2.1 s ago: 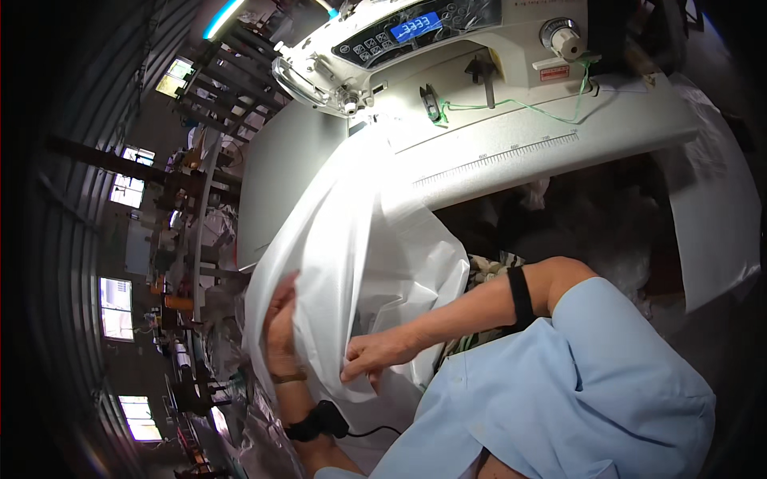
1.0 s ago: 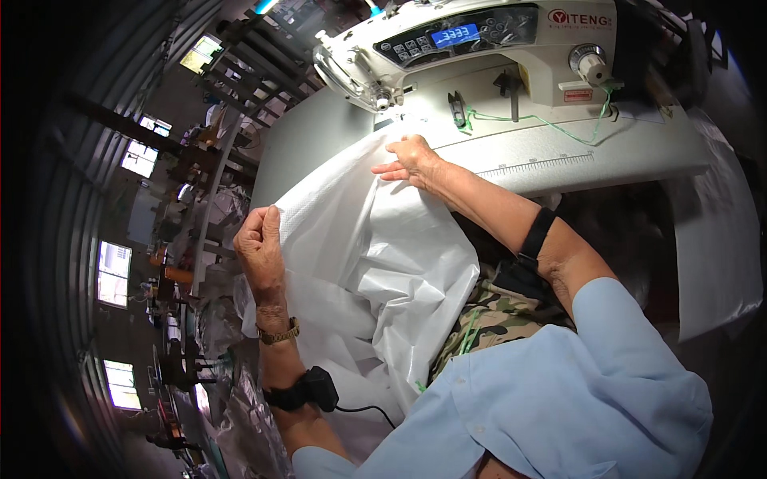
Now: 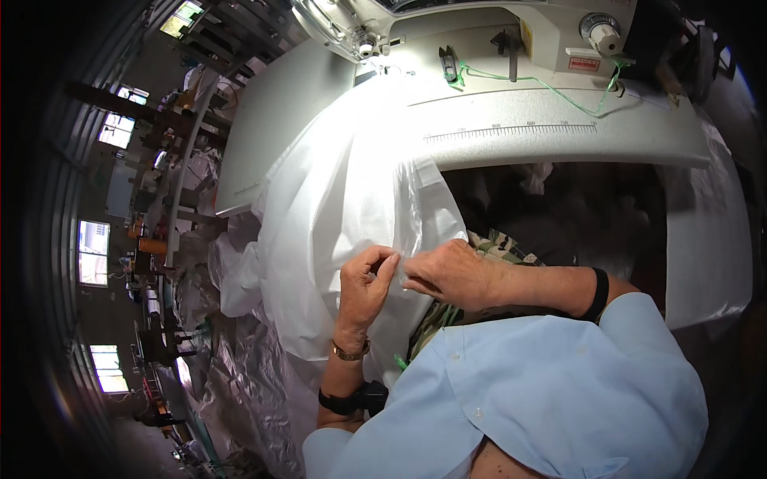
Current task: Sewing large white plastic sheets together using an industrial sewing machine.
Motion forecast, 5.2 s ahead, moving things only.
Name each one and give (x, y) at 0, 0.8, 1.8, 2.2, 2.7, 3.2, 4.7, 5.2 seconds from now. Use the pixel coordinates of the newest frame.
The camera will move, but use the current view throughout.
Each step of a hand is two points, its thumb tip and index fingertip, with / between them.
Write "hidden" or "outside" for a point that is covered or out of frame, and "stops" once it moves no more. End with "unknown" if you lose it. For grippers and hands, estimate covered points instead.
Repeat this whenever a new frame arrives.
large white woven plastic sheet: (348, 216) (349, 214) (351, 213) (343, 210) (355, 194) (334, 201) (346, 206) (347, 196)
left hand: (393, 258)/(394, 255) (359, 244)/(358, 251) (430, 248)/(425, 246) (426, 252)/(418, 254) (381, 160)/(378, 154) (367, 96)/(358, 93) (388, 110)/(397, 103) (392, 114)/(388, 104)
right hand: (411, 289)/(430, 279) (392, 234)/(398, 225) (436, 261)/(447, 260) (431, 293)/(446, 286) (417, 194)/(426, 186) (424, 203)/(430, 196) (397, 92)/(400, 88) (388, 84)/(394, 84)

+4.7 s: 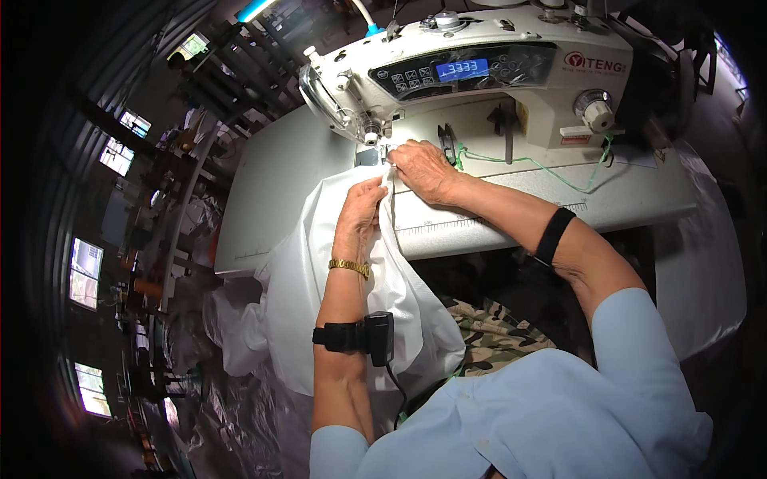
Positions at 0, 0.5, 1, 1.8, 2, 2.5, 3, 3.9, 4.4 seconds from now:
large white woven plastic sheet: (348, 281) (348, 271) (347, 275) (336, 282) (336, 281) (336, 279) (353, 297) (356, 310) (355, 312)
left hand: (387, 189)/(395, 180) (391, 193)/(387, 180) (385, 190)/(387, 176) (391, 184)/(388, 169) (390, 182)/(388, 170) (383, 179)/(381, 177) (423, 334)/(409, 315) (401, 345)/(397, 341) (399, 341)/(404, 342)
right hand: (396, 170)/(399, 166) (387, 162)/(393, 160) (400, 164)/(396, 160) (403, 175)/(401, 170) (404, 171)/(402, 167) (401, 198)/(402, 191) (443, 321)/(443, 308) (419, 327)/(426, 321) (417, 382)/(417, 374)

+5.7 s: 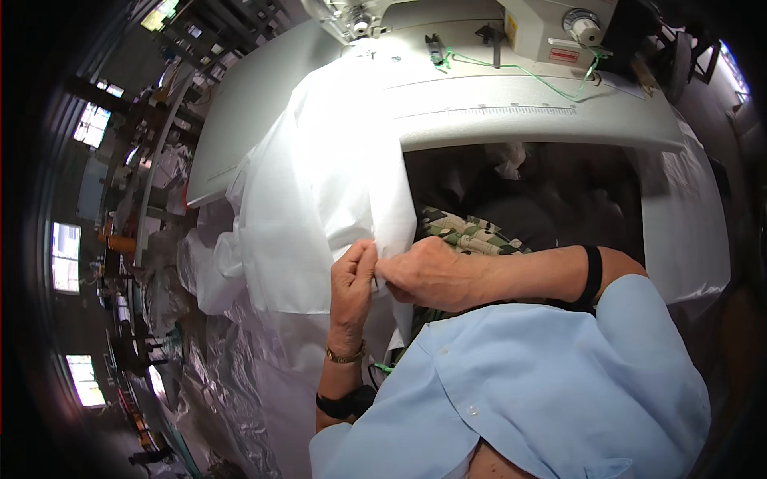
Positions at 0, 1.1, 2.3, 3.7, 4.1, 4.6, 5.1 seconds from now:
large white woven plastic sheet: (324, 204) (296, 205) (289, 227) (308, 212) (307, 182) (291, 155) (285, 154)
left hand: (376, 250)/(381, 251) (366, 251)/(365, 249) (353, 241)/(351, 234) (385, 234)/(387, 232) (385, 211)/(382, 215) (372, 139)/(365, 146) (363, 103)/(362, 103)
right hand: (396, 286)/(397, 271) (376, 200)/(385, 192) (376, 166)/(375, 135) (371, 101)/(381, 83) (376, 104)/(380, 82) (373, 113)/(372, 86) (373, 102)/(364, 88)

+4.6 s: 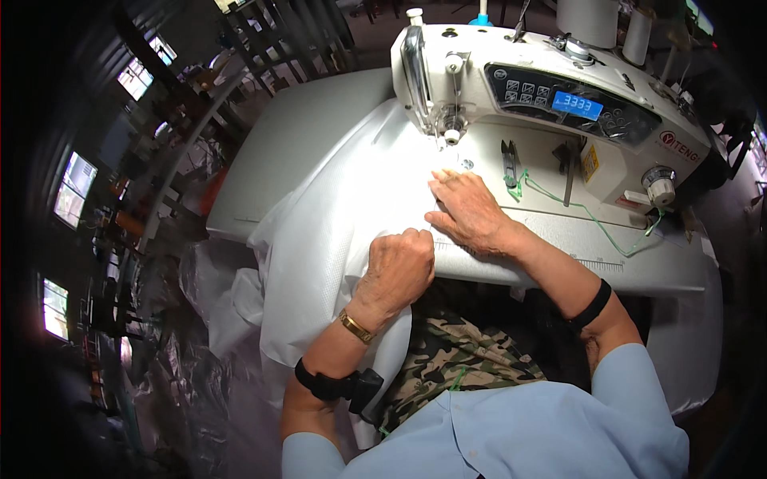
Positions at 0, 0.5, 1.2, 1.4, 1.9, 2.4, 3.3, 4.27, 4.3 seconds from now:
large white woven plastic sheet: (336, 239) (330, 237) (343, 296) (340, 315) (342, 343) (350, 292) (321, 284) (328, 285) (323, 287)
left hand: (425, 250)/(416, 256) (424, 209)/(422, 205) (360, 346)/(365, 332) (331, 334)/(336, 322) (321, 333)/(328, 323) (376, 389)/(374, 382) (170, 325)/(175, 317) (319, 374)/(295, 367) (317, 374)/(294, 367)
right hand: (430, 217)/(434, 183) (431, 202)/(425, 181) (405, 359)/(417, 352) (414, 361)/(410, 359) (484, 332)/(478, 319) (391, 307)/(386, 306) (346, 333)/(332, 320) (325, 329)/(314, 321) (323, 330)/(312, 322)

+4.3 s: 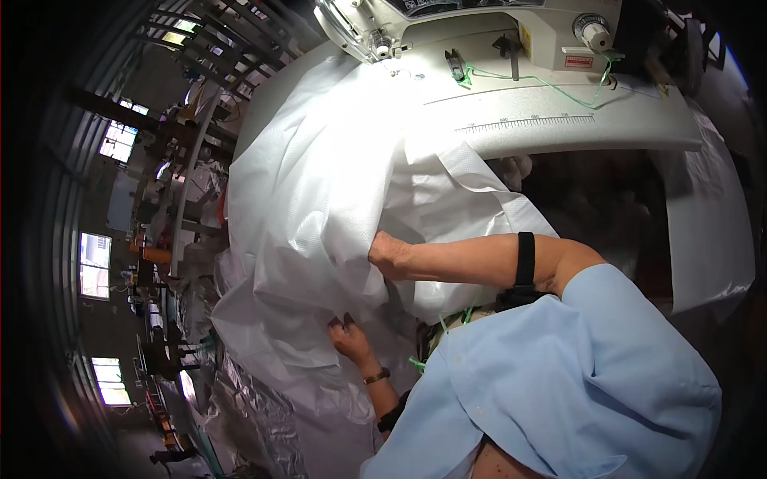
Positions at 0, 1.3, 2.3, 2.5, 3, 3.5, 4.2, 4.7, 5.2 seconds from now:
large white woven plastic sheet: (336, 222) (362, 229) (364, 242) (370, 237) (365, 240) (342, 263) (348, 253) (329, 193) (334, 227)
left hand: (353, 315)/(331, 315) (431, 292)/(419, 279) (418, 288)/(421, 282) (419, 285)/(423, 285) (407, 278)/(415, 278) (415, 271)/(421, 250) (406, 270)/(404, 281) (333, 231)/(328, 233) (410, 281)/(409, 275)
right hand: (334, 243)/(325, 243) (429, 350)/(428, 342) (425, 300)/(429, 297) (435, 315)/(436, 306) (502, 228)/(509, 205) (439, 302)/(459, 300) (423, 328)/(427, 315) (278, 271)/(277, 250) (432, 250)/(438, 240)

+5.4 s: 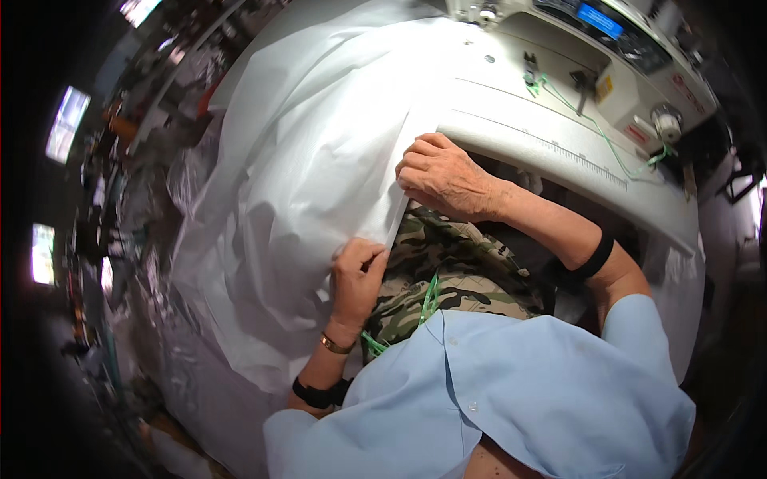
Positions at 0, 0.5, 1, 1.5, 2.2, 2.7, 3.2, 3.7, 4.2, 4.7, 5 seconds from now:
large white woven plastic sheet: (306, 192) (291, 214) (291, 212) (293, 211) (332, 151) (329, 133) (327, 110) (336, 122) (328, 143) (326, 140) (346, 126)
left hand: (384, 251)/(382, 248) (393, 250)/(386, 232) (375, 237)/(373, 230) (384, 246)/(386, 225) (426, 245)/(418, 249) (430, 167)/(417, 171) (451, 98)/(439, 99) (457, 142)/(444, 97) (375, 212)/(372, 206) (366, 204)/(362, 190) (304, 215)/(317, 209)
right hand: (410, 190)/(413, 186) (408, 224)/(398, 207) (413, 188)/(416, 178) (426, 152)/(431, 138) (433, 117)/(455, 94) (436, 115)/(449, 74) (456, 93)/(451, 69) (470, 80)/(468, 53) (456, 98)/(462, 108) (468, 127)/(489, 142) (476, 123)/(490, 141)

